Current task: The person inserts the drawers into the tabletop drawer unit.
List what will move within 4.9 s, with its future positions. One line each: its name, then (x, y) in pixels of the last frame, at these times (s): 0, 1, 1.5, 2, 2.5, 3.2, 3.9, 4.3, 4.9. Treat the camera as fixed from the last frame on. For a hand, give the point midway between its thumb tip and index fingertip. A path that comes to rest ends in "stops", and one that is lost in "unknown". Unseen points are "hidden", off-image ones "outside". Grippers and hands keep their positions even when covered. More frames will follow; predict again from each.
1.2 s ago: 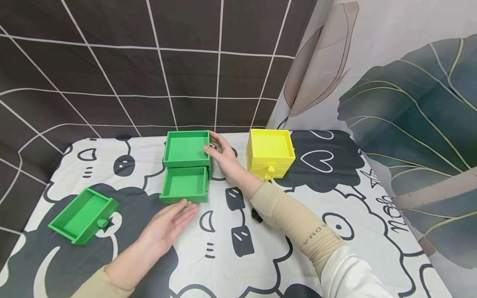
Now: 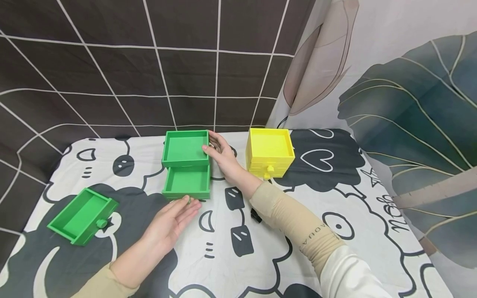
green plastic drawer with knob: (187, 182) (185, 179) (186, 175) (186, 172) stops
left hand: (193, 198) (192, 193) (193, 183) (192, 175) (193, 171) (192, 172) (192, 187) (188, 196) (173, 205)

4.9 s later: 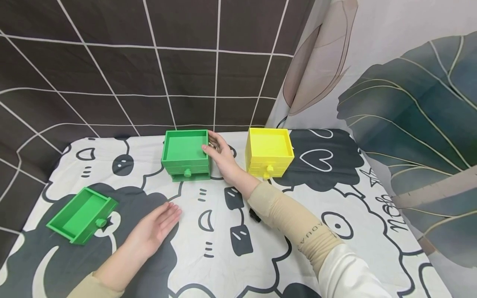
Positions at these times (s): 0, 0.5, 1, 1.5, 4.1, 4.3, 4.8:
green plastic drawer with knob: (82, 215) (82, 215) (82, 215) (82, 215) (81, 214) (84, 214) (111, 209)
left hand: (173, 204) (155, 210) (141, 211) (124, 212) (103, 219) (107, 218) (131, 219)

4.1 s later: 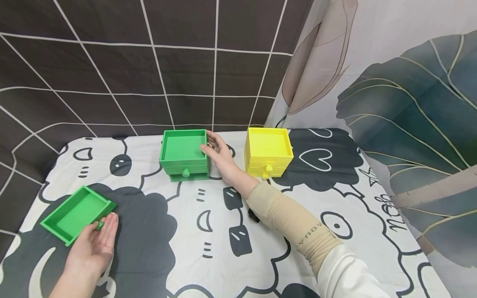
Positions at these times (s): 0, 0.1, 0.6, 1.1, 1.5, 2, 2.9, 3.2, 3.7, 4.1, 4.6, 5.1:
green plastic drawer with knob: (78, 215) (81, 215) (109, 210) (126, 207) (139, 204) (154, 201) (177, 197) (181, 196) (189, 193) (189, 192) (189, 191) (186, 188)
left hand: (101, 219) (105, 218) (129, 220) (144, 217) (155, 216) (169, 214) (188, 213) (192, 212) (197, 209) (197, 208) (196, 207) (193, 205)

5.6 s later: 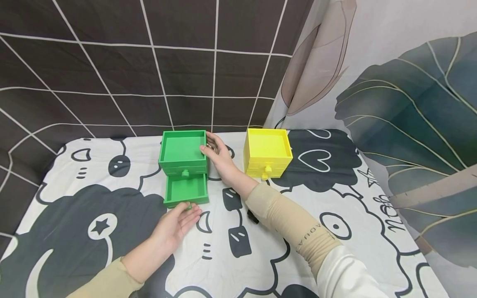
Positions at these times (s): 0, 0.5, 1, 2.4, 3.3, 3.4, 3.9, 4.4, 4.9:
green plastic drawer with knob: (186, 189) (186, 187) (186, 185) (187, 178) stops
left hand: (194, 205) (192, 201) (192, 196) (192, 179) (192, 182) (191, 183) (183, 190) (165, 187) (143, 168)

